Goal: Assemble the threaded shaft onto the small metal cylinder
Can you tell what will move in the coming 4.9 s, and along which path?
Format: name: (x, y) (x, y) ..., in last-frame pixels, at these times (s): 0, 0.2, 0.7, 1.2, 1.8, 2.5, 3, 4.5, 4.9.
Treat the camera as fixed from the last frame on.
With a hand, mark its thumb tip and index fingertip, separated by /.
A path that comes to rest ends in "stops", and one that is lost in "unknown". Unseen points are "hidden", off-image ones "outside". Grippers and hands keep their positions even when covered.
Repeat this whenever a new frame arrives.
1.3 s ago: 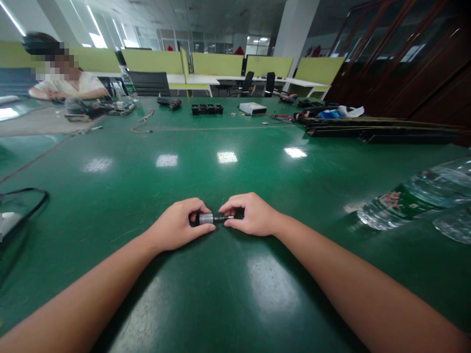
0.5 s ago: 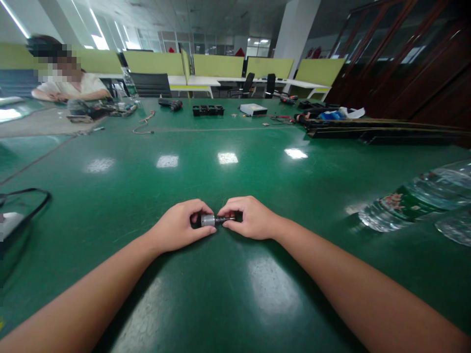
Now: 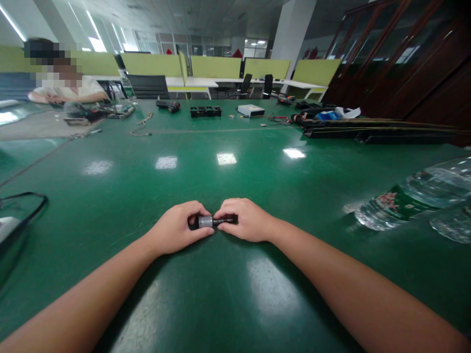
black spiral threaded piece: (222, 221) (221, 221) (221, 222) (222, 222) (229, 220) (238, 215) (221, 222) (222, 223) (228, 222)
right hand: (221, 227)/(214, 223) (222, 227)/(215, 223) (222, 228)/(217, 224) (223, 228)/(220, 224) (225, 227)/(225, 224) (232, 222)/(232, 221) (226, 226)/(217, 222) (224, 229)/(221, 225) (225, 227)/(224, 224)

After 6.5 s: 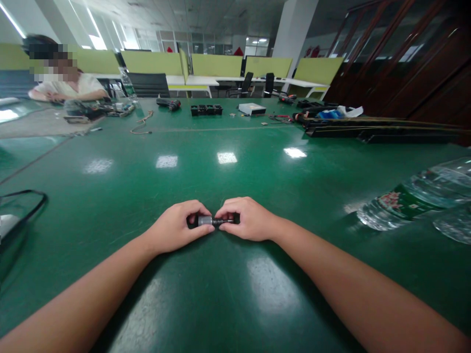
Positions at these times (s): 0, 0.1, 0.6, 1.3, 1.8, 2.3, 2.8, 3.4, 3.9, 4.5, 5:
black spiral threaded piece: (222, 222) (222, 222) (222, 222) (236, 218) (239, 215) (220, 220) (222, 221) (222, 222) (222, 223) (228, 222) (230, 221)
right hand: (223, 228)/(217, 223) (223, 228)/(216, 223) (221, 230)/(215, 224) (233, 223)/(233, 221) (234, 222)/(234, 220) (226, 227)/(217, 221) (223, 229)/(215, 223) (223, 229)/(217, 225) (224, 230)/(222, 225) (227, 228)/(226, 224) (226, 228)/(227, 225)

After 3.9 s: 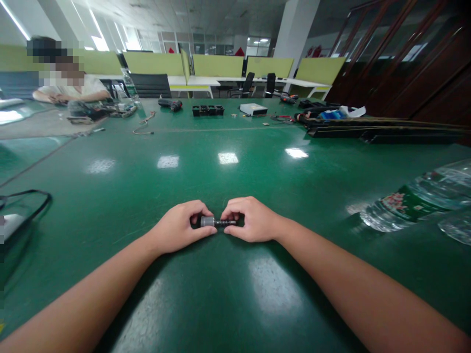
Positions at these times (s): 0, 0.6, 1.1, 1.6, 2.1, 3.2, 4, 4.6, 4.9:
black spiral threaded piece: (224, 223) (230, 222) (232, 221) (242, 214) (232, 217) (223, 220) stops
right hand: (226, 230)/(224, 225) (230, 227)/(228, 224) (229, 228)/(229, 225) (238, 220)/(238, 219) (232, 223)/(227, 218) (225, 226)/(220, 222) (224, 228)/(216, 223) (224, 228)/(219, 223) (224, 228)/(220, 224)

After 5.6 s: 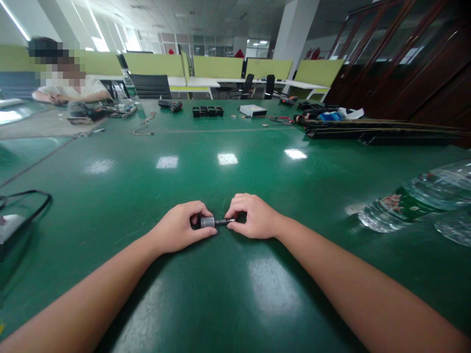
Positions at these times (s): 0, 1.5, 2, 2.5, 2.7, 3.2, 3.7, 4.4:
right hand: (230, 225)/(229, 224) (235, 220)/(234, 219) (227, 227)/(218, 219) (227, 227)/(219, 223) (227, 228)/(220, 224) unknown

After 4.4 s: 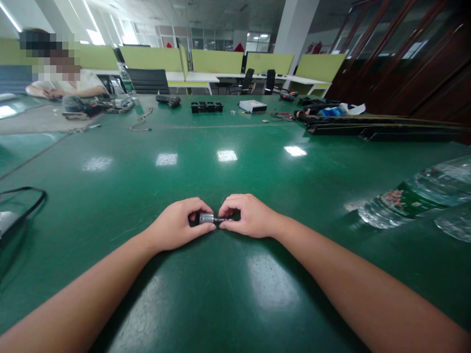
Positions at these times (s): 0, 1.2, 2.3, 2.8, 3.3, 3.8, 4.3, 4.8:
black spiral threaded piece: (223, 219) (224, 220) (240, 211) (221, 217) stops
right hand: (223, 227)/(222, 222) (225, 226)/(224, 223) (236, 216)/(235, 215) (225, 222)/(216, 214) (226, 222)/(218, 219) stops

